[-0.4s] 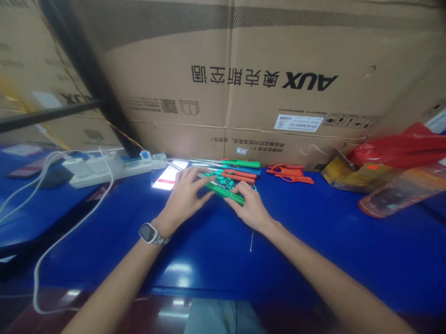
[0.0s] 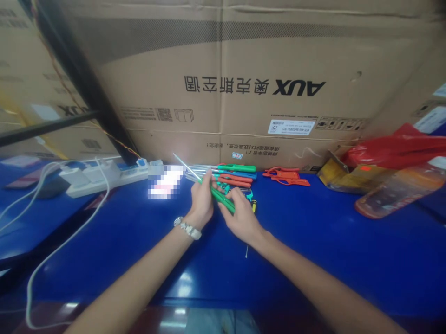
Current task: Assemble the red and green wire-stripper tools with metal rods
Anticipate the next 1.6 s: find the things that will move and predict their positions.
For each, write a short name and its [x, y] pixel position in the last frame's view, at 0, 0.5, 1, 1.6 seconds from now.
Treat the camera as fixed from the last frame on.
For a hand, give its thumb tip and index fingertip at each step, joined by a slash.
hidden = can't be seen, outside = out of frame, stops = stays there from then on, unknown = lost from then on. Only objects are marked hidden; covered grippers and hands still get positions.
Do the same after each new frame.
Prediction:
left hand: [211, 167]/[213, 180] [204, 162]/[211, 178] [211, 167]/[217, 179] [223, 171]/[225, 179]
right hand: [223, 203]/[226, 203] [219, 205]/[217, 192] [223, 206]/[223, 193] [223, 202]/[222, 201]

